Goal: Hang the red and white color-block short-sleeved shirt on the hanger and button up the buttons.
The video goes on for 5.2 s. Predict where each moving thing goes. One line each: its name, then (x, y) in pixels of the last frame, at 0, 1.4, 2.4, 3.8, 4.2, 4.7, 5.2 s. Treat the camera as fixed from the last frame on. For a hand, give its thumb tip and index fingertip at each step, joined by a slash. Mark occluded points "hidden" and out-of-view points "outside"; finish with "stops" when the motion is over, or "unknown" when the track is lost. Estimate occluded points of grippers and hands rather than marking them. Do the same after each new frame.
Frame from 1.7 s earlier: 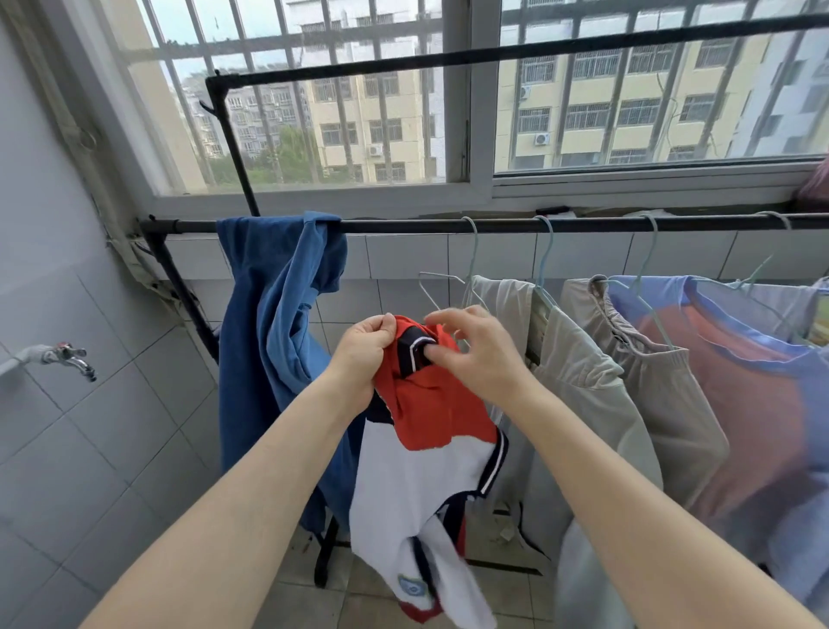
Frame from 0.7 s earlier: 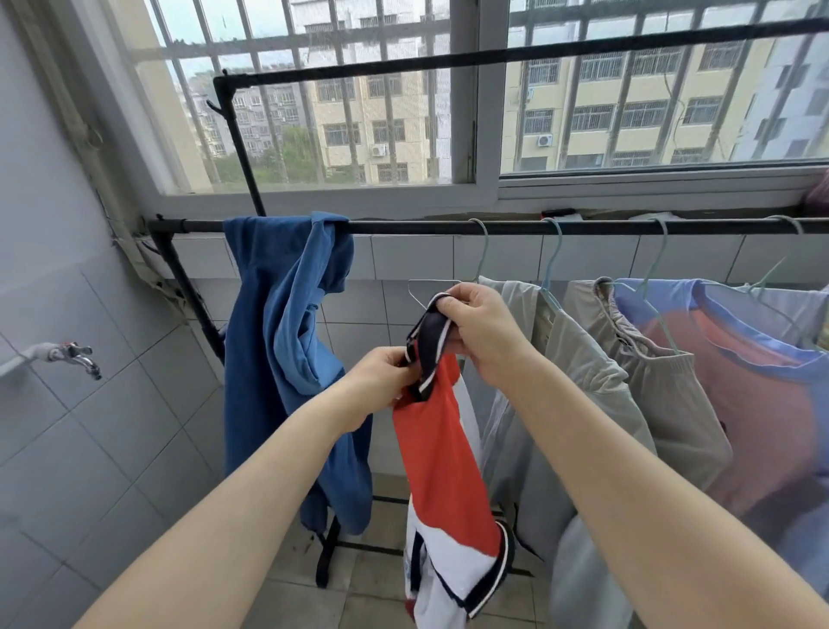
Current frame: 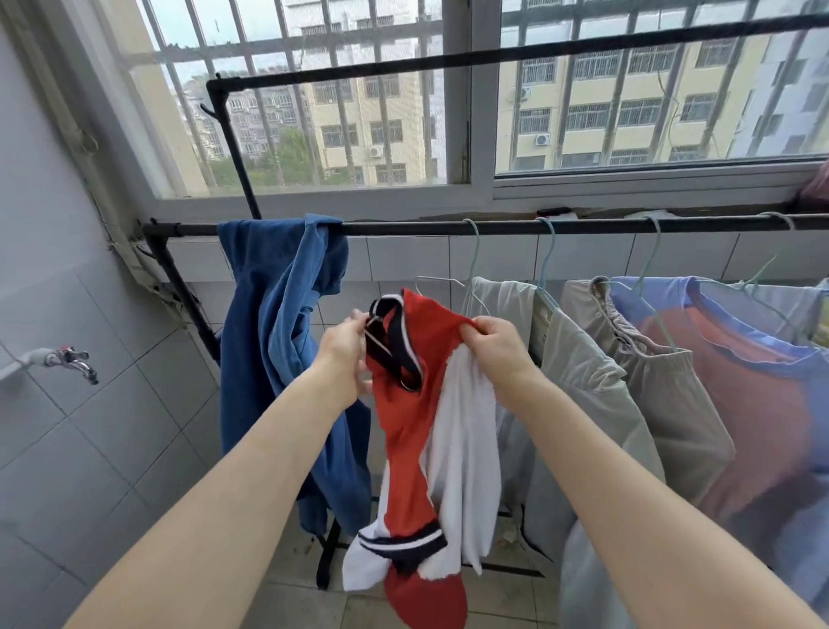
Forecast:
red and white polo shirt: (425, 447) (417, 465) (471, 463) (419, 463) (409, 443) (386, 426) (393, 439)
pale green wire hanger: (466, 288) (466, 288) (466, 288) (466, 288) (466, 288) (466, 295) (471, 338)
left hand: (360, 305)/(386, 320) (392, 339)/(398, 352) (379, 342)/(388, 334) (367, 309)/(378, 319) (375, 277)/(384, 296) (386, 273)/(395, 292) (378, 290)/(386, 305)
right hand: (456, 327)/(459, 341) (433, 341)/(441, 321) (431, 351)/(444, 367) (487, 343)/(473, 336) (473, 308)/(488, 270) (473, 280)/(478, 274) (489, 314)/(477, 306)

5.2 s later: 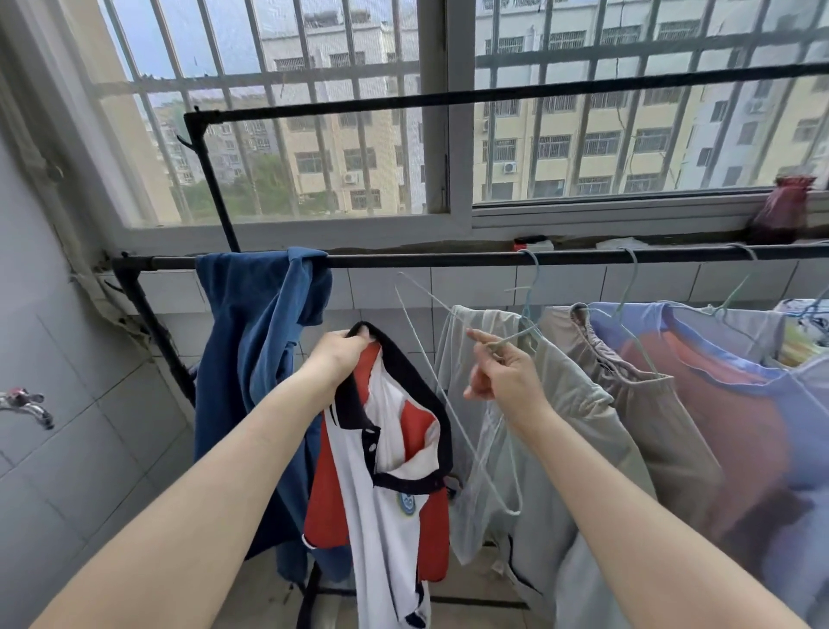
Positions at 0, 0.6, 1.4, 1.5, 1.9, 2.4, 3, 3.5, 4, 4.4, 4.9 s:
red and white polo shirt: (385, 480) (388, 504) (436, 516) (444, 515) (454, 501) (461, 498) (487, 495) (471, 492) (464, 482) (460, 479) (464, 461)
pale green wire hanger: (469, 376) (432, 351) (461, 407) (479, 385) (489, 393) (496, 366) (510, 371) (508, 364) (478, 344) (486, 340) (459, 324)
left hand: (366, 323)/(374, 338) (393, 352)/(400, 373) (339, 361)/(330, 380) (332, 369)/(335, 380) (363, 349)/(375, 354) (425, 328)/(426, 331) (396, 355)/(398, 363) (405, 333)/(398, 333) (400, 330)/(404, 344) (411, 327)/(412, 339) (388, 316)/(391, 338)
right hand: (479, 346)/(467, 338) (483, 348)/(477, 356) (483, 375)/(489, 394) (498, 367)/(503, 387) (485, 371)/(498, 393) (484, 341)/(498, 363) (507, 351)/(517, 369) (501, 338)/(510, 356) (542, 377)/(557, 381) (566, 358)/(562, 356) (523, 341)/(524, 344)

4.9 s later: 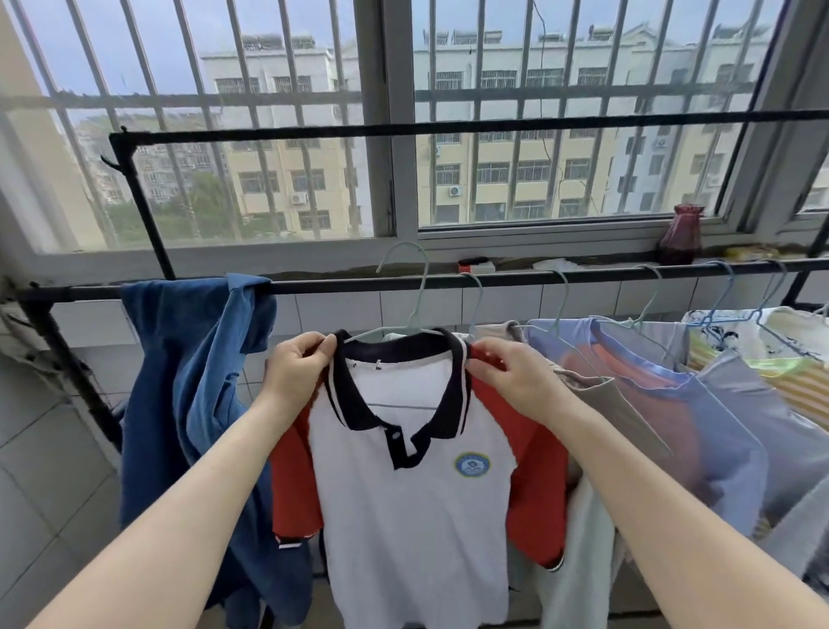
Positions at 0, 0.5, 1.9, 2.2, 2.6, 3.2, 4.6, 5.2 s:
red and white polo shirt: (414, 480) (422, 468) (415, 467) (408, 468) (388, 459) (369, 461) (380, 464) (381, 464)
pale green wire hanger: (405, 344) (419, 330) (412, 350) stops
left hand: (335, 339)/(338, 360) (364, 316)/(363, 335) (368, 417)/(357, 416) (375, 424)/(364, 422) (373, 415)/(362, 413) (366, 414)/(363, 409) (378, 412)/(363, 397) (379, 416)/(369, 399)
right hand: (467, 357)/(468, 360) (473, 333)/(485, 358) (413, 447)/(413, 466) (401, 433)/(404, 444) (399, 417)/(397, 422) (375, 412)/(378, 425) (387, 409)/(397, 418) (389, 411)/(394, 421)

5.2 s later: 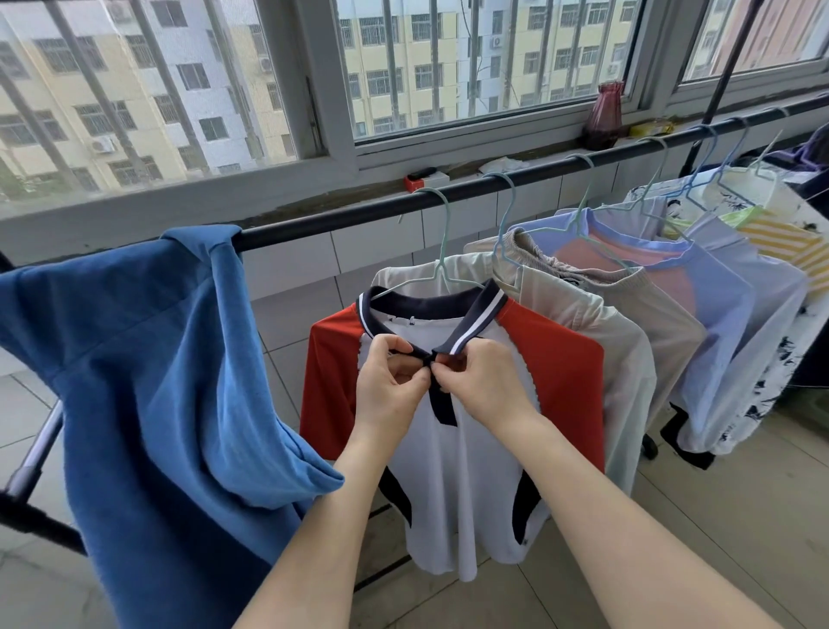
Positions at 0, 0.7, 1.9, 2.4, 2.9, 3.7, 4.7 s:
left hand: (423, 371)/(411, 355) (441, 413)/(448, 402) (427, 406)/(437, 400) (438, 411)/(440, 409) (440, 410)/(445, 407) (443, 405)/(444, 405) (440, 406)/(432, 390)
right hand: (437, 361)/(444, 371) (434, 371)/(443, 363) (451, 407)/(448, 402) (451, 407)/(455, 414) (448, 412)/(449, 417) (457, 417)/(452, 416) (450, 398)/(452, 403)

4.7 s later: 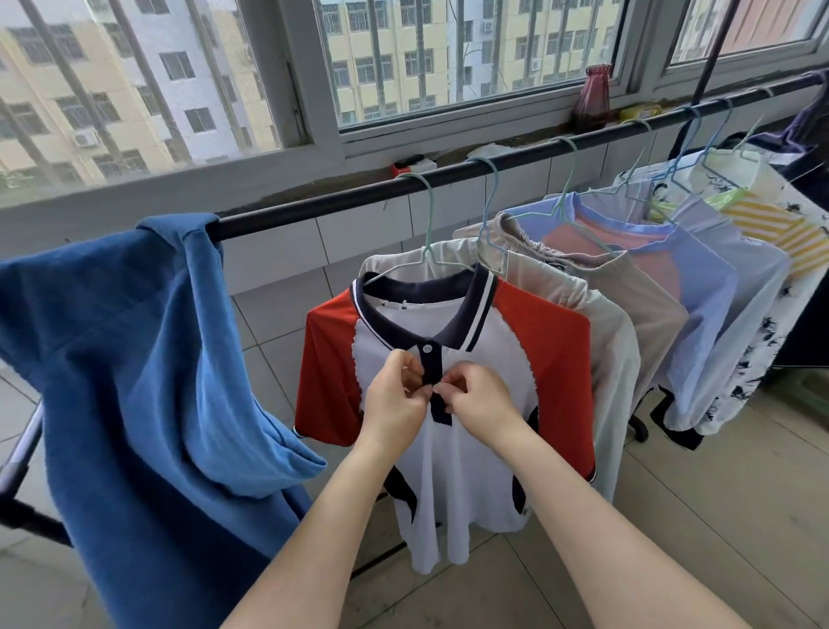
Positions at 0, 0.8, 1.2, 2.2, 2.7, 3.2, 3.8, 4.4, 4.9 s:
red and white polo shirt: (444, 409) (449, 381) (456, 387) (447, 393) (455, 394) (444, 389) (475, 398) (503, 388) (496, 384)
left hand: (429, 392)/(421, 376) (433, 252)/(435, 253) (431, 252)/(434, 254) (359, 284)/(357, 277) (389, 295)/(365, 268) (473, 389)/(452, 348) (550, 480)/(532, 445) (597, 413)/(530, 374) (522, 407)/(513, 392)
right hand: (439, 383)/(440, 389) (515, 321)/(518, 319) (524, 317)/(529, 311) (489, 286)/(487, 298) (514, 307)/(514, 317) (545, 446)/(544, 436) (537, 455)/(541, 447) (618, 475)/(630, 478) (548, 461)/(564, 477)

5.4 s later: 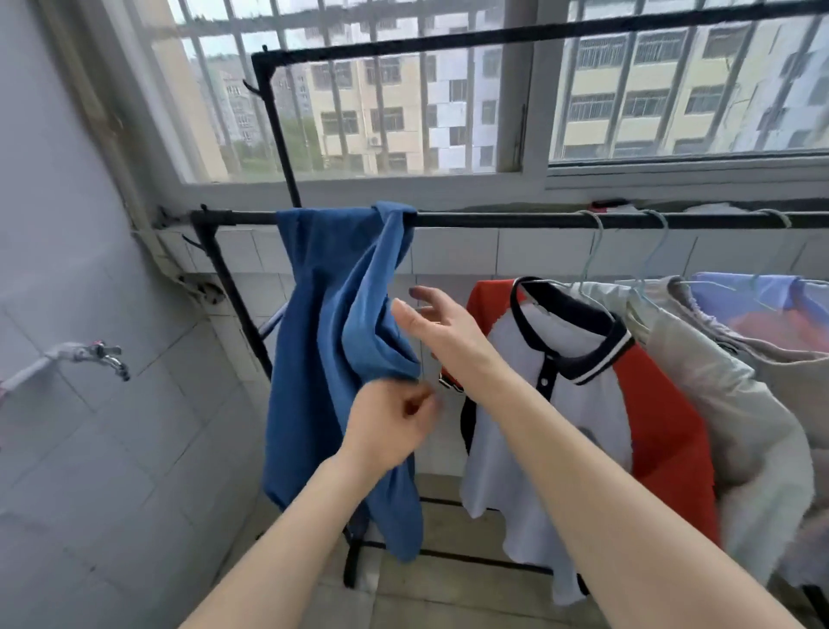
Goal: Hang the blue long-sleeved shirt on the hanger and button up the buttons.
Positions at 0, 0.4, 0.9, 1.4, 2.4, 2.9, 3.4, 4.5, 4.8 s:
blue long-sleeved shirt: (343, 363) (336, 379) (348, 373) (356, 399) (384, 408) (437, 424) (437, 421) (430, 411) (435, 418)
pale green wire hanger: hidden hidden hidden (303, 270) (351, 281) (412, 289) stops
left hand: (442, 385)/(423, 421) (306, 315)/(310, 322) (305, 253)/(309, 242) (276, 295)/(291, 280) (315, 314)/(282, 300) (372, 312)/(376, 307) (388, 327)/(390, 319) (376, 348)/(376, 343) (366, 345)/(362, 343)
right hand: (398, 305)/(411, 291) (339, 266)/(358, 261) (338, 301)/(331, 289) (338, 323)/(300, 308) (414, 311)/(400, 303) (483, 320)/(469, 313) (476, 336)/(459, 304) (394, 345)/(391, 345) (394, 349)/(402, 341)

